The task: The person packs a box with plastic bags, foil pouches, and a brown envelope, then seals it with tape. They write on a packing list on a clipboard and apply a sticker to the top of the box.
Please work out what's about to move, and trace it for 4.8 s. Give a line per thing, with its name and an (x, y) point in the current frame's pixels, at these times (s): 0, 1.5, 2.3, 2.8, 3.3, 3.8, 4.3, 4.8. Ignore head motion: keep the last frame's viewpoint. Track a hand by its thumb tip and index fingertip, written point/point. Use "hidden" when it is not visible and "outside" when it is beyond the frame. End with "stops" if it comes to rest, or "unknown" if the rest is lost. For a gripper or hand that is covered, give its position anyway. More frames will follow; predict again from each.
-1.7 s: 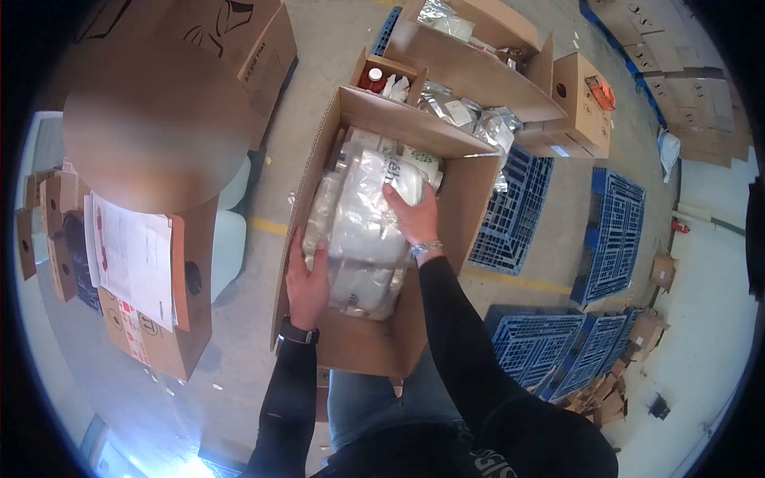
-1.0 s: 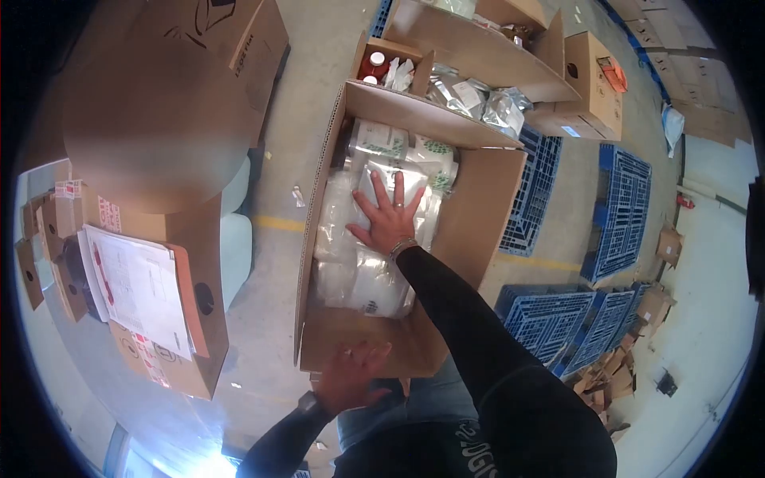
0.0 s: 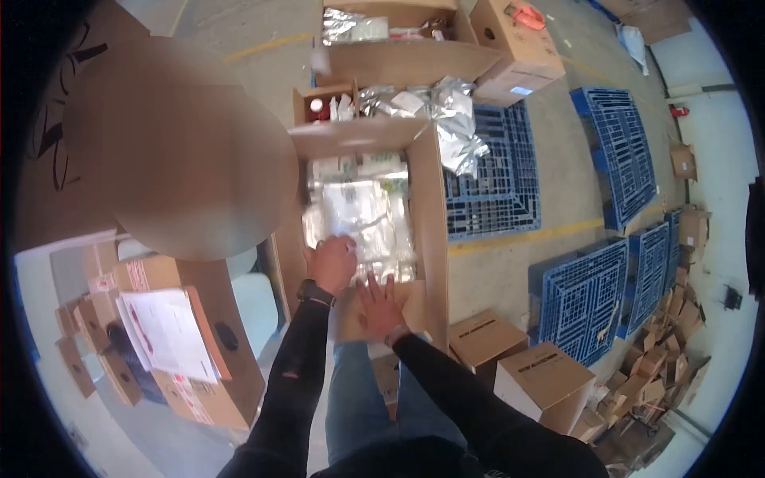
large cardboard box with printed handling symbols: (361, 233) (400, 185) (360, 216) (363, 238) (344, 234) (372, 215) (393, 238) (352, 227)
clear pack of plastic bags: (356, 217) (354, 226) (355, 243) (355, 243) (355, 243) hidden hidden hidden
left hand: (351, 259)/(348, 247) (382, 200)/(360, 177) (375, 147)/(345, 112) (376, 219)/(360, 192) (359, 218)/(349, 198) (355, 256)/(333, 227) (357, 249)/(341, 220) (366, 254)/(352, 225)
right hand: (359, 320)/(360, 285) (457, 289)/(457, 265) (354, 342)/(353, 304) (351, 331)/(355, 296) (376, 230)/(389, 200) (373, 230)/(381, 205) (386, 223)/(388, 204) (352, 212)/(364, 187)

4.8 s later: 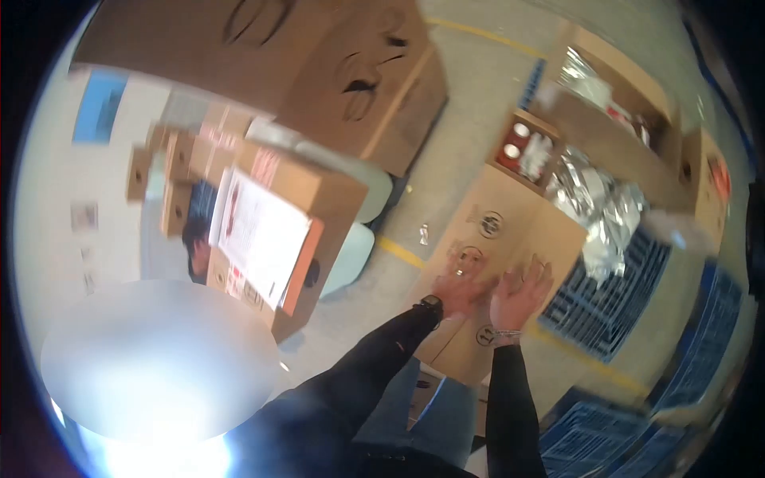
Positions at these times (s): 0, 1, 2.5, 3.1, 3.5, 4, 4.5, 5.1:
large cardboard box with printed handling symbols: (493, 272) (489, 261) (488, 279) (491, 276) (492, 275) (491, 282) (482, 282) (482, 285)
orange tape dispenser with red-and-white tape: hidden (46, 141) (480, 337) (476, 333) (525, 332) (562, 310) (499, 420) (486, 422)
left hand: (486, 301)/(492, 268) (481, 302)/(494, 283) (527, 238)/(543, 200) (532, 233)/(527, 188) (532, 224)/(524, 188) (531, 225)/(523, 188) (467, 182)/(471, 152) (413, 242)/(422, 236)

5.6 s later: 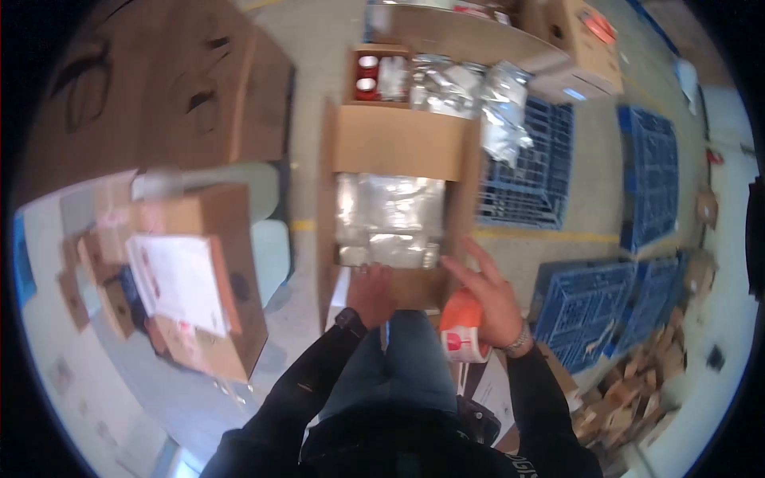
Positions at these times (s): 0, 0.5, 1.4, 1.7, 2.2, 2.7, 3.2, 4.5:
large cardboard box with printed handling symbols: (397, 213) (385, 212) (387, 180) stops
clear pack of plastic bags: (392, 213) (392, 213) (371, 230) (394, 229) (401, 220) (415, 211) (417, 209) hidden
orange tape dispenser with red-and-white tape: (463, 329) (211, 316) (156, 251) stops
left hand: (399, 300)/(387, 276) (378, 357)/(369, 335) (334, 364)/(328, 348) (345, 345)/(339, 330) (343, 310)/(337, 294) (377, 233)/(365, 218) (377, 254)/(367, 231) (714, 301)/(716, 298)
right hand: (457, 312)/(448, 264) (176, 316)/(169, 312) (376, 222)/(413, 201) (367, 198)/(415, 172) (353, 300)/(359, 262) (393, 277)/(403, 238) (400, 302)/(398, 253) (623, 254)/(626, 236)

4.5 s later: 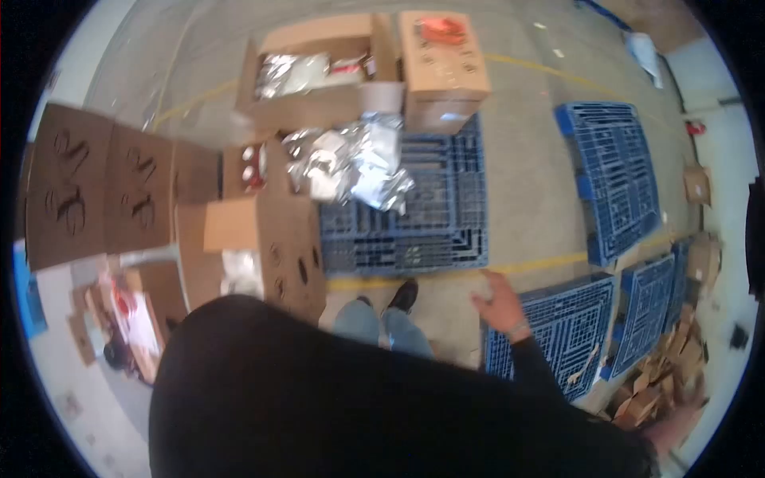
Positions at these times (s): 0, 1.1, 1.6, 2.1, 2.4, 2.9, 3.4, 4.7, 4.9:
red and silver foil pouch: (349, 67) (349, 67) (344, 62) (349, 67) (348, 72) (327, 55) (212, 216) (244, 270) (242, 254)
left hand: (578, 371)/(602, 357) (329, 77)/(326, 77) (351, 57)/(346, 60) (363, 63)/(349, 68) (357, 71)/(348, 69) (315, 48)/(314, 51) (185, 210)/(187, 219) (262, 253)/(232, 269) (259, 252)/(229, 254)
right hand: (473, 293)/(484, 269) (412, 72)/(404, 60) (414, 75)/(406, 66) (415, 75)/(407, 68) (414, 76)/(407, 69) (415, 77)/(409, 67) (409, 72)/(398, 58) (234, 207)/(230, 203) (234, 203)/(230, 200)

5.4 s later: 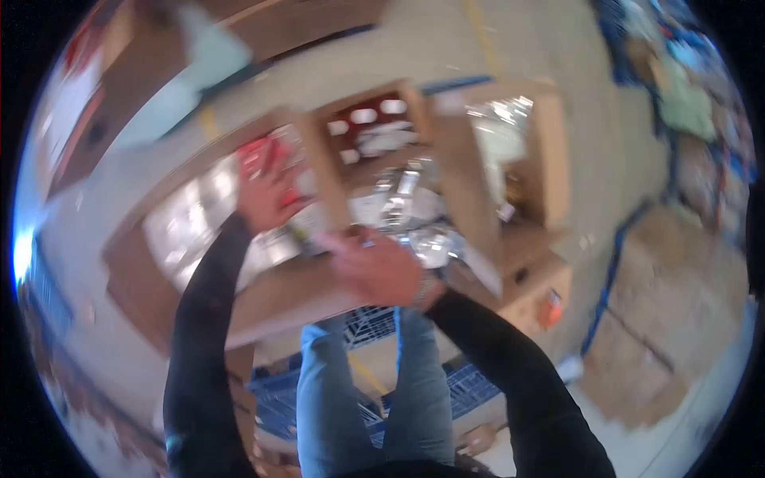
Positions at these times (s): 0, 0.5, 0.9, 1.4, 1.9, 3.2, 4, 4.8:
translucent white pouch: (485, 189) (485, 189) (485, 189) (484, 182) (521, 190) (514, 188) stops
brown envelopes with black tape: hidden hidden hidden hidden (486, 192) (480, 222) (545, 249) (220, 289)
left hand: (303, 205)/(302, 158) (317, 280)/(302, 240) (526, 277)/(531, 260) (532, 217)/(534, 207) (407, 358)/(401, 347) (398, 360)/(393, 347) (408, 359)/(397, 347) (169, 293)/(174, 274)
right hand: (346, 278)/(347, 269) (533, 205)/(543, 194) (499, 261)/(507, 248) (484, 200)/(491, 195) (538, 207)/(534, 211) (486, 224)/(490, 211) (559, 269)/(567, 256) (285, 333)/(287, 318)

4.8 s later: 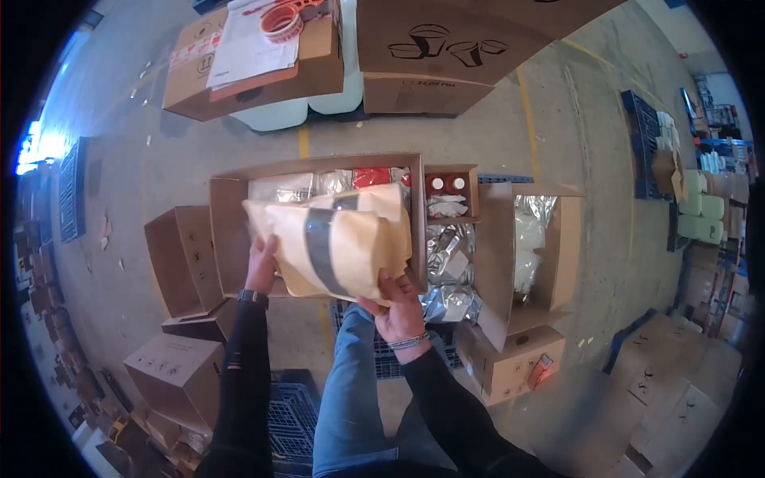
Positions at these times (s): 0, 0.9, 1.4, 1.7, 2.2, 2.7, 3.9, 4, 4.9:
large cardboard box with printed handling symbols: (317, 221) (317, 221) (317, 221) (317, 221) (324, 220) (332, 216) (335, 234) (333, 231) (329, 221)
brown envelopes with black tape: (332, 243) (327, 241) (348, 220) (349, 223) (349, 226) (355, 236) stops
left hand: (273, 234)/(278, 226) (294, 262)/(296, 260) (299, 262)/(292, 252) (230, 221)/(212, 202) (238, 225)/(221, 210) (275, 247)/(276, 207) (401, 214)/(428, 199) (392, 207)/(418, 200) (347, 219)/(364, 207)
right hand: (383, 277)/(383, 271) (371, 222)/(393, 193) (323, 238)/(320, 194) (316, 243)/(313, 191) (329, 232)/(344, 194) (273, 309)/(300, 291) (238, 240)/(272, 231) (236, 242)/(269, 233) (338, 253)/(367, 261)

